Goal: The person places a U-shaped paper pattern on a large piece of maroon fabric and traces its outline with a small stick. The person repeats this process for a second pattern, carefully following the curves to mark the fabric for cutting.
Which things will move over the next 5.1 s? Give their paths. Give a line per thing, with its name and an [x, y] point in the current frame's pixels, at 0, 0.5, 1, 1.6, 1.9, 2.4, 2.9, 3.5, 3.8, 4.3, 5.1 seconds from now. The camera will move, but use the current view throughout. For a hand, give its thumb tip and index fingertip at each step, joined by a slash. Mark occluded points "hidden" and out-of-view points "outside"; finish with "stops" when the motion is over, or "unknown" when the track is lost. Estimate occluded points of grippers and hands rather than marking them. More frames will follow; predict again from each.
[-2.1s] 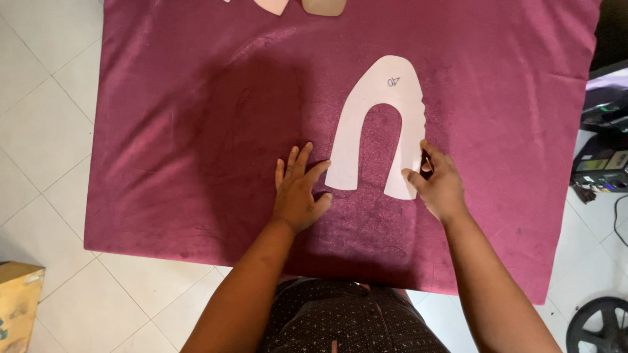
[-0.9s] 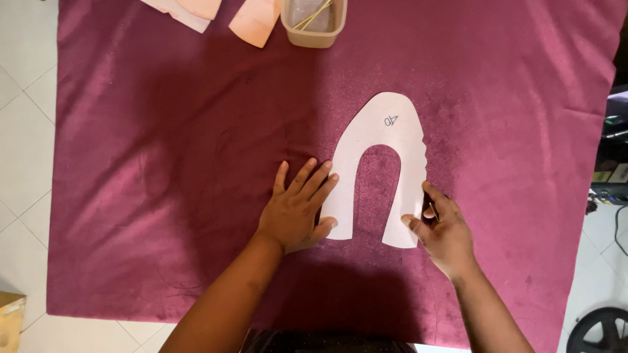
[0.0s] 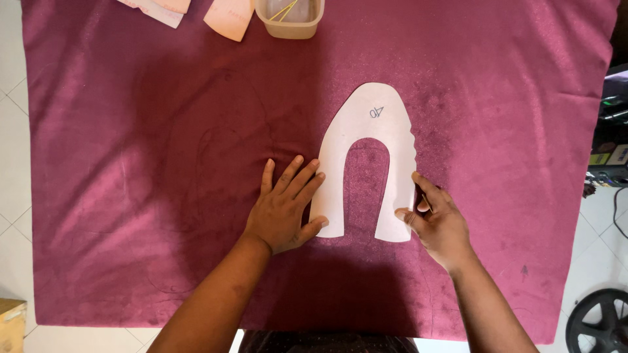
U-shaped paper pattern marked 40: [370, 127] [372, 124] [367, 137] [349, 142] [347, 142] [359, 142] [374, 136] [350, 124] stops
thin marking stick: [427, 201] [431, 198] [432, 198] [428, 196] [429, 195] [429, 199] [427, 202] [423, 202] [422, 198] [332, 149] [366, 109]
left hand: [326, 221]/[321, 175] [319, 196]/[327, 169] [313, 194]/[325, 168] [305, 188]/[320, 163] [320, 196]/[323, 167] [323, 202]/[325, 169] [327, 207]/[328, 169] [326, 211]/[329, 173] [322, 212]/[324, 174] [325, 214]/[327, 176] [334, 216]/[337, 179]
right hand: [395, 214]/[416, 178] [400, 208]/[420, 170] [402, 211]/[420, 172] [397, 208]/[416, 168] [397, 208]/[419, 169] [401, 209]/[417, 170] [398, 211]/[419, 176] [396, 207]/[413, 174] [399, 202]/[409, 175] [335, 149]/[336, 143] [374, 109]/[371, 108]

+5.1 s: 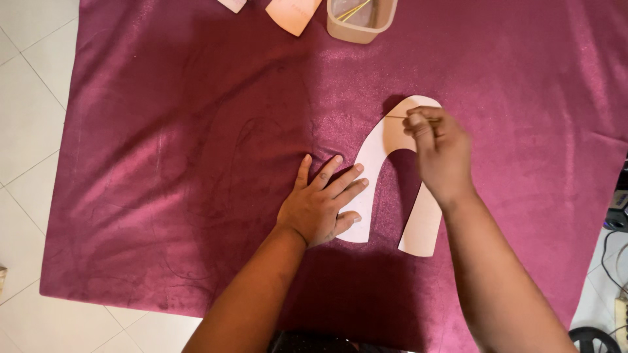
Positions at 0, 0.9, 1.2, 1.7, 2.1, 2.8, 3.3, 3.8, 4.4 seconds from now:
thin marking stick: [406, 118] [397, 126] [404, 118] [436, 101] [439, 105] [455, 116] [460, 136] [461, 152] [461, 166]
left hand: [357, 218]/[364, 182] [391, 184]/[395, 156] [395, 177]/[403, 152] [388, 179]/[419, 140] [388, 184]/[435, 148] [378, 183]/[432, 149] [377, 178]/[430, 146] [369, 173]/[430, 144] [371, 172]/[429, 145]
right hand: [415, 118]/[411, 117] [401, 125]/[397, 123] [404, 114]/[406, 114] [429, 98]/[432, 99] [436, 103]/[435, 101] [457, 121]/[455, 118] [464, 139]/[458, 136] [464, 155]/[458, 154] [460, 168]/[459, 165]

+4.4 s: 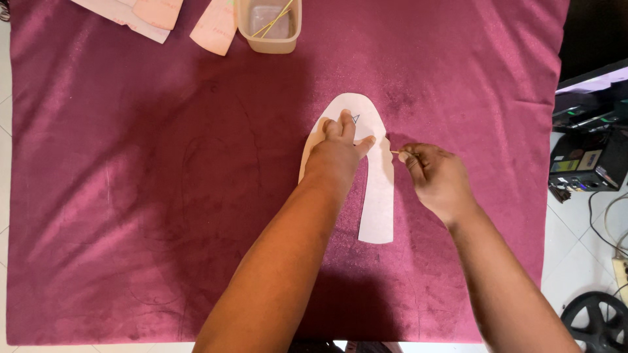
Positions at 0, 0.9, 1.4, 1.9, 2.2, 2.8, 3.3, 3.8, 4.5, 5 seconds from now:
thin marking stick: [403, 153] [406, 173] [405, 164] [401, 151] [402, 197] [404, 240] [407, 171] [406, 231] [405, 238] [406, 245]
left hand: [321, 172]/[373, 138] [320, 172]/[371, 137] [366, 200]/[371, 135] [364, 207]/[371, 134] [366, 212]/[370, 133] stops
right hand: [402, 155]/[402, 153] [404, 176]/[405, 171] [407, 165]/[405, 165] [404, 150]/[400, 150] [401, 201]/[404, 205] [409, 244]/[405, 251] [409, 175]/[403, 178] [404, 232]/[401, 231] [410, 242]/[402, 242] [407, 250]/[404, 246]

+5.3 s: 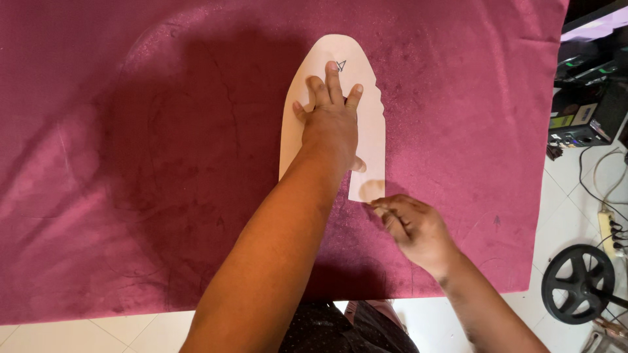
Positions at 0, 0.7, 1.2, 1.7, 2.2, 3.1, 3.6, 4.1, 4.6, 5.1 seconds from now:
thin marking stick: [379, 208] [381, 208] [364, 209] [369, 210] [396, 207] [359, 202] [366, 176] [373, 178] [369, 147] [367, 124]
left hand: [357, 176]/[358, 84] [359, 174]/[358, 84] [358, 175]/[357, 84] [357, 175]/[357, 85] [356, 174]/[356, 85] [357, 173]/[357, 85] [356, 149]/[357, 86] [312, 122]/[318, 84] [303, 105]/[314, 81] [293, 109]/[316, 82]
right hand: [381, 214]/[377, 213] [384, 210]/[378, 212] [368, 216]/[363, 214] [378, 213]/[373, 219] [399, 212]/[393, 214] [365, 203]/[359, 207] [369, 179]/[366, 177] [375, 185]/[370, 179] [367, 152]/[367, 150] [367, 126]/[369, 124]

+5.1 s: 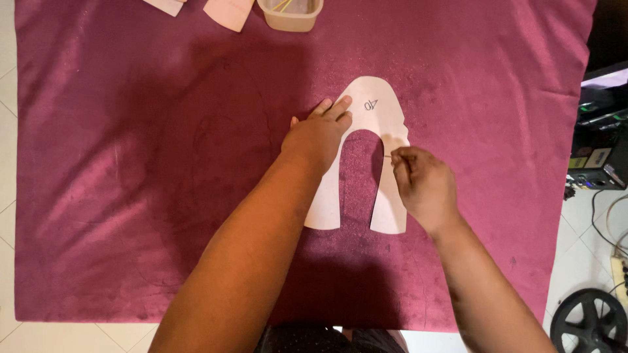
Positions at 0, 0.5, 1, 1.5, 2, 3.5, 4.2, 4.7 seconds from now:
thin marking stick: [395, 157] [397, 142] [372, 130] [350, 174] [349, 208] [355, 229] [334, 233] [337, 227]
left hand: [326, 138]/[350, 114] [319, 141]/[349, 117] [317, 144]/[349, 116] [325, 136]/[351, 113] [321, 187]/[355, 111] [323, 185]/[358, 108] [325, 163]/[359, 105] [331, 167]/[361, 104]
right hand: [395, 159]/[397, 157] [398, 141]/[397, 139] [374, 133]/[369, 126] [349, 177]/[348, 172] [352, 211]/[350, 209] [359, 235]/[355, 229] [332, 238]/[330, 232] [331, 230]/[331, 225]

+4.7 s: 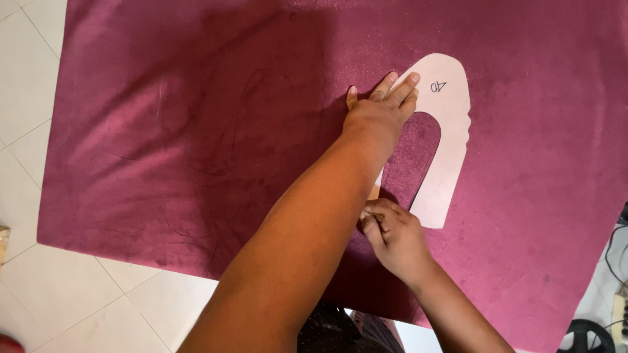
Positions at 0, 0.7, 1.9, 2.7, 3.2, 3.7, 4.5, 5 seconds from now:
U-shaped paper pattern marked 40: [427, 102] [427, 102] [427, 102] [427, 102] [427, 102] [437, 96] [415, 273] [534, 284]
thin marking stick: [369, 215] [380, 215] [420, 171] [356, 193] [356, 184] [392, 125] [464, 299] [530, 257]
left hand: [373, 152]/[419, 91] [372, 152]/[419, 92] [387, 177]/[380, 152] [400, 198]/[400, 170] [395, 213]/[397, 196] [381, 191]/[382, 163] [313, 248]/[319, 239] [411, 265]/[417, 223]
right hand: [362, 217]/[362, 211] [382, 224]/[379, 217] [431, 190]/[425, 181] [353, 200]/[345, 194] [359, 187]/[353, 186] [403, 130]/[394, 126] [477, 269]/[450, 279] [519, 247]/[508, 248]

